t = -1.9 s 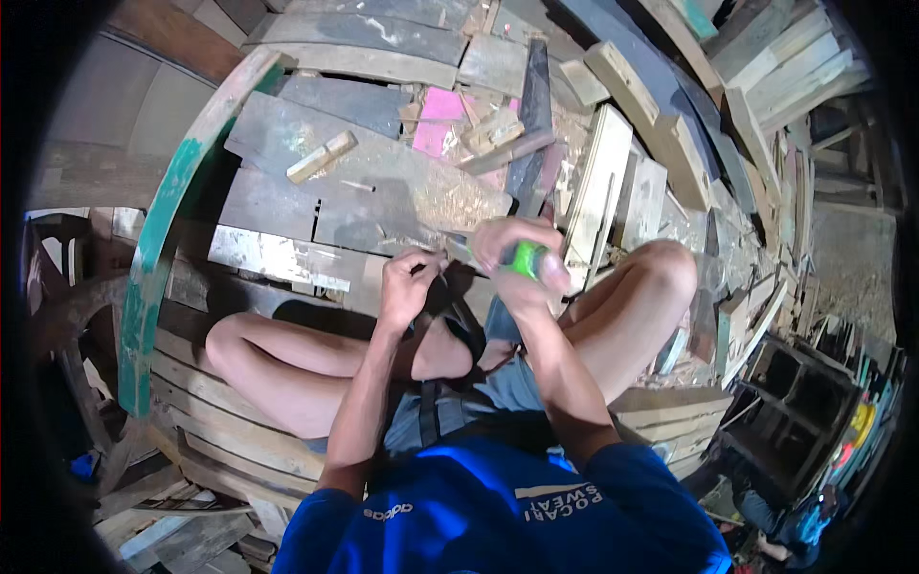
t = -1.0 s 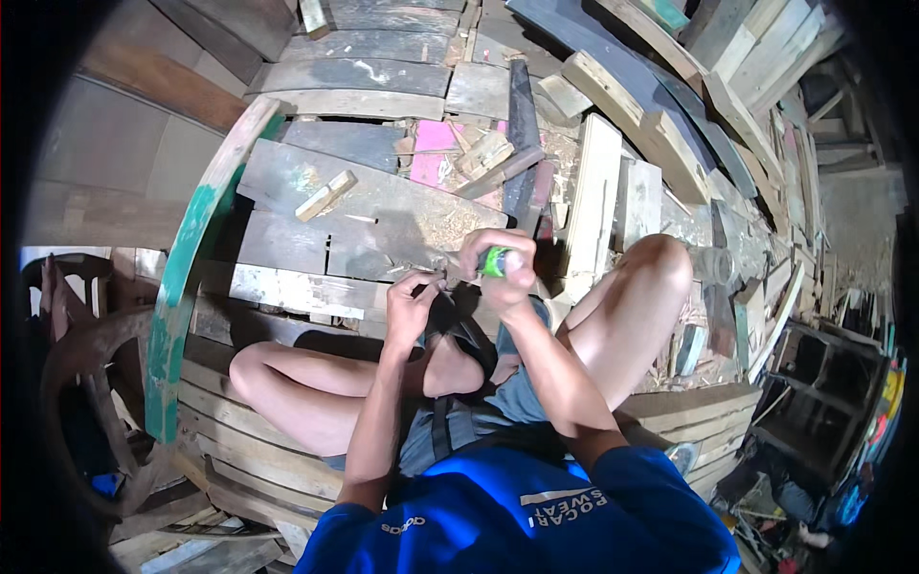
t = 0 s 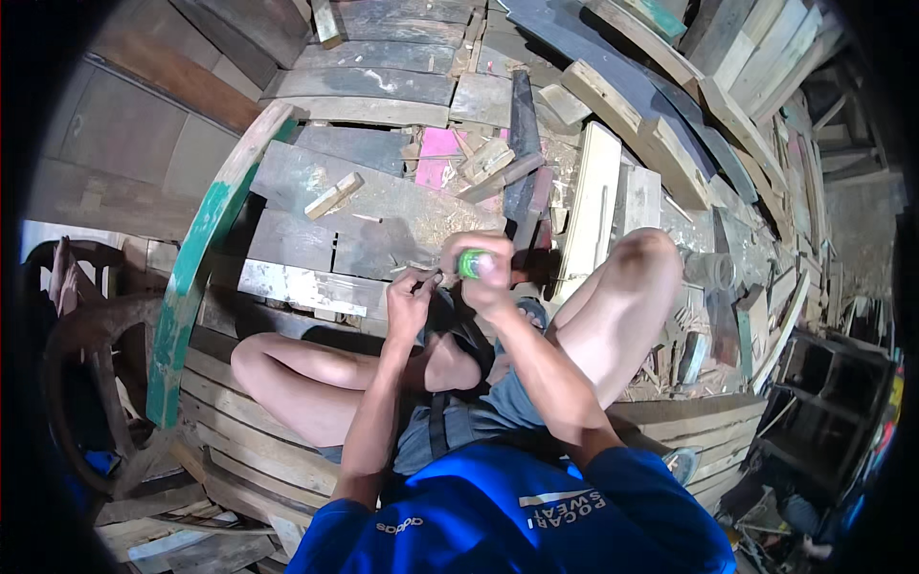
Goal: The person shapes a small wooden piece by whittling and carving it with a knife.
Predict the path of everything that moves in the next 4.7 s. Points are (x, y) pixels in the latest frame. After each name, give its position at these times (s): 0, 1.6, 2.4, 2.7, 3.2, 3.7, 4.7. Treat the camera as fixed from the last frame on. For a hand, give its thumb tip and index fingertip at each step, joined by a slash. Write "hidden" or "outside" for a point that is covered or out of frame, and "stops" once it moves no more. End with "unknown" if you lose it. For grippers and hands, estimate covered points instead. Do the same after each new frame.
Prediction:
right hand: (478, 253)/(453, 265) (463, 260)/(446, 262) (470, 259)/(450, 268) (466, 263)/(445, 266) (470, 254)/(446, 260) (482, 264)/(451, 270) (488, 278)/(459, 274)

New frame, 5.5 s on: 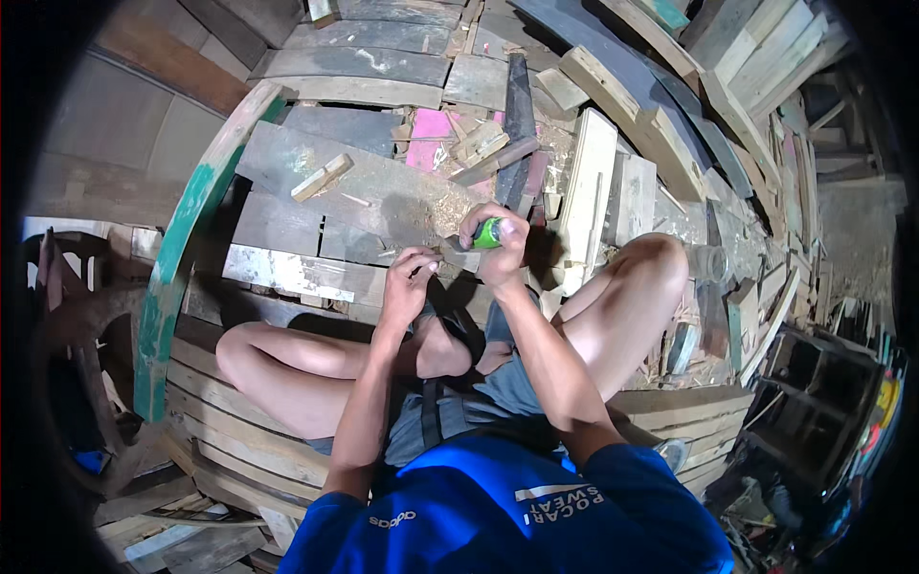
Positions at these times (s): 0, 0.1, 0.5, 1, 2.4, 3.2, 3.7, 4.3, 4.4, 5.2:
green-handled chisel: (485, 234) (479, 235) (470, 234) (497, 245) (499, 227) (504, 235) (501, 236) (515, 292) (487, 283) (459, 284)
small wooden peg: (437, 260) (434, 260) (440, 263) (430, 259) (451, 247) (448, 254) (446, 256) (448, 252) (442, 252) (464, 260)
left hand: (433, 267)/(438, 260) (432, 268)/(437, 260) (430, 270)/(441, 263) (427, 265)/(426, 261) (439, 265)/(425, 257) (432, 265)/(426, 260) (440, 269)/(422, 261) (445, 259)/(459, 269) (446, 262)/(459, 268) (462, 265)/(468, 266)
right hand: (505, 224)/(470, 234) (497, 223)/(466, 234) (483, 222)/(455, 233) (513, 236)/(472, 244) (531, 210)/(488, 223) (534, 218)/(498, 224) (490, 232)/(482, 232) (531, 282)/(501, 283) (502, 272)/(481, 279) (487, 295)/(462, 279)

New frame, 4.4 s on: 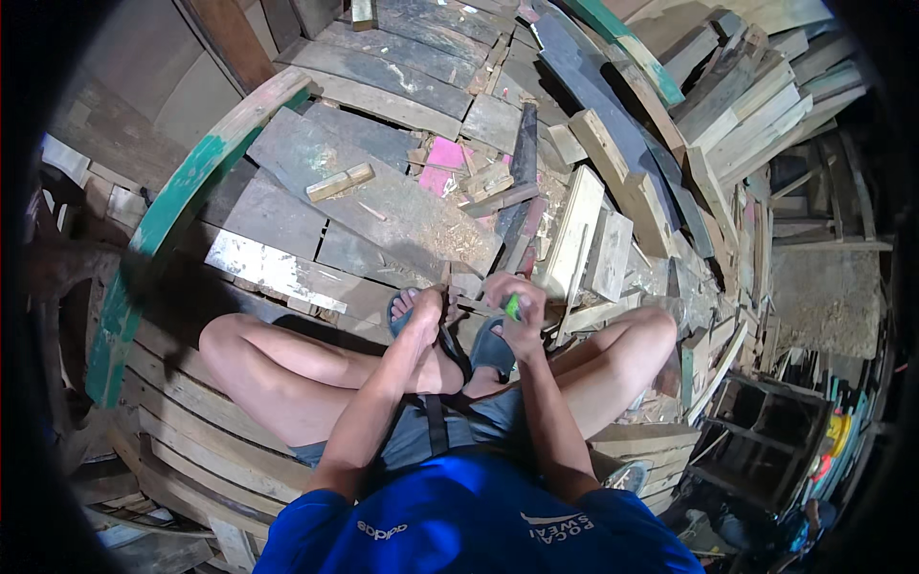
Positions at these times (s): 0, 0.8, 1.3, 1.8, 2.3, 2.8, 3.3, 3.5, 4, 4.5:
green-handled chisel: (511, 307) (494, 304) (498, 308) (489, 308) (496, 314) (481, 311) (468, 302) (478, 292) (509, 277) (535, 283)
small wooden peg: (445, 276) (460, 287) (455, 283) (453, 287) (452, 281) (445, 284) (438, 279) (435, 277) (428, 271) (421, 271)
left hand: (447, 285)/(459, 293) (457, 291)/(463, 293) (455, 293)/(459, 295) (454, 289)/(460, 292) (457, 292)/(458, 292) (451, 288)/(458, 293) (429, 271)/(442, 276) (423, 260)/(433, 264) (423, 264)/(427, 266) (418, 268)/(418, 266)
right hand: (532, 299)/(500, 304) (526, 315)/(493, 300) (527, 322)/(495, 314) (515, 318)/(483, 314) (515, 329)/(486, 321) (497, 323)/(469, 313) (461, 300)/(456, 294) (477, 284)/(467, 283) (491, 261)/(495, 266) (523, 264)/(518, 278)

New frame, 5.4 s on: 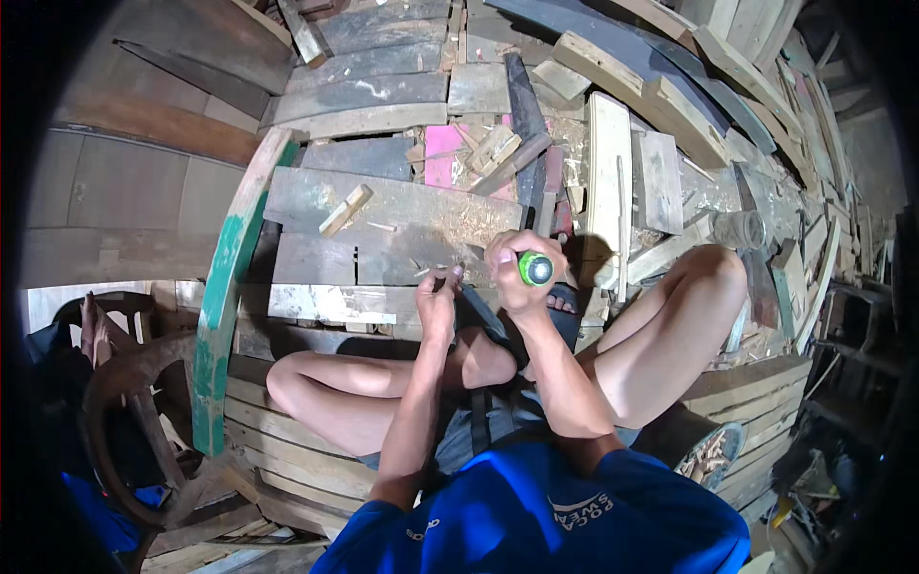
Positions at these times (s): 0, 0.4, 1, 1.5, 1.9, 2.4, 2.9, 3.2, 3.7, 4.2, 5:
green-handled chisel: (530, 267) (512, 272) (522, 278) (534, 265) (521, 245) (512, 260) (514, 268) (523, 275) (522, 267) (519, 259) (535, 261)
small wooden peg: (447, 271) (455, 274) (457, 273) (461, 266) (463, 268) (461, 266) (463, 262) (458, 267) (463, 267) stops
right hand: (493, 249)/(498, 258) (476, 260)/(485, 262) (477, 252)/(488, 259) (506, 242)/(514, 256) (521, 232)/(507, 235) (530, 253)/(494, 257) (527, 265)/(489, 265) (537, 269)/(494, 268) (549, 265)/(504, 260) (542, 253)/(503, 253) (558, 258)/(511, 255)

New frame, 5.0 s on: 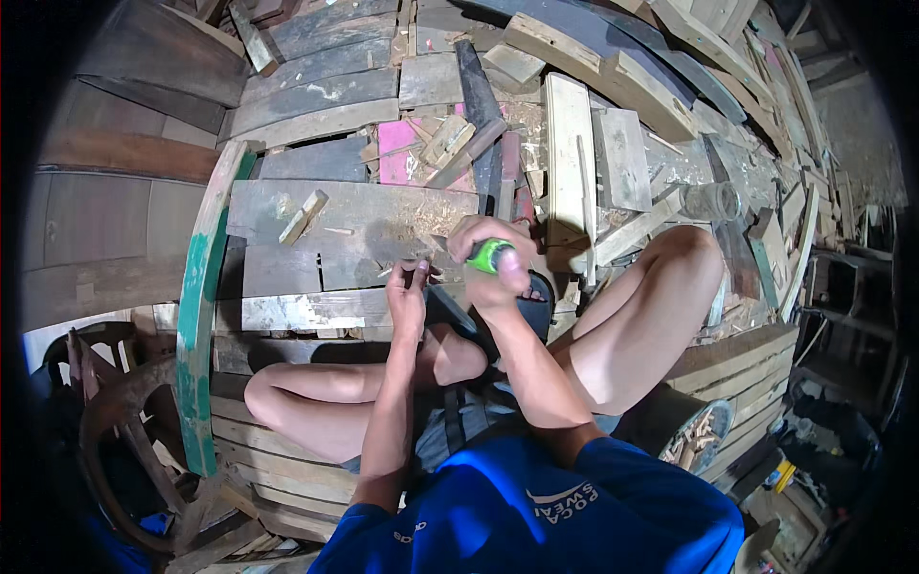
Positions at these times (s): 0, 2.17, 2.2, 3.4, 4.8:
green-handled chisel: (484, 255) (471, 262) (476, 264) (495, 275) (448, 266)
right hand: (505, 251)/(462, 251) (483, 264)/(453, 258) (498, 266)/(460, 259) (517, 278)/(462, 262) (466, 261)/(438, 258)

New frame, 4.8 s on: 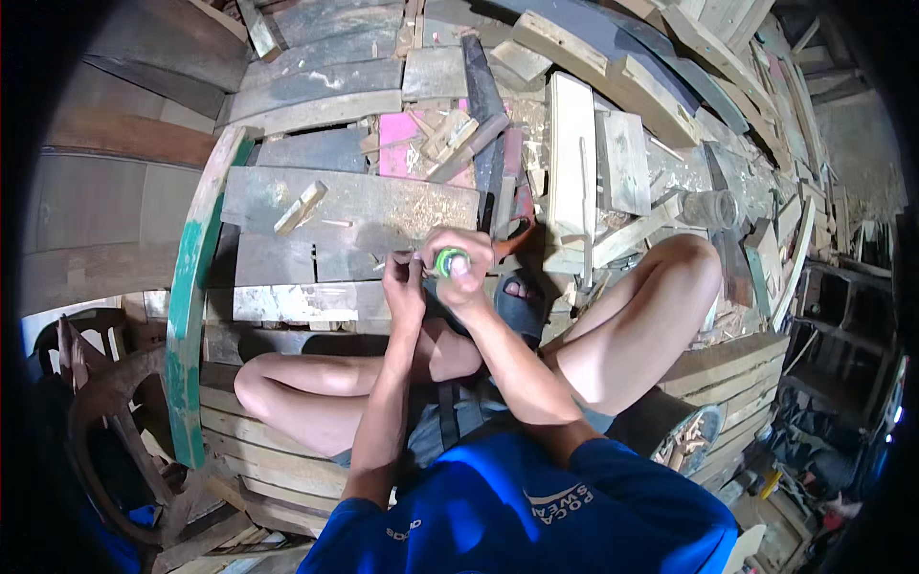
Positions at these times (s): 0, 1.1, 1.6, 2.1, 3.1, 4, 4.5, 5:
green-handled chisel: (447, 263) (483, 272) (480, 243) (480, 249) (474, 254) (458, 256) (478, 268) (435, 261)
right hand: (466, 259)/(436, 253) (514, 290)/(453, 259) (507, 244)/(462, 237) (499, 244)/(458, 247) (497, 247)/(452, 254) (483, 249)/(442, 254) (485, 256)/(448, 263) (450, 257)/(432, 254)

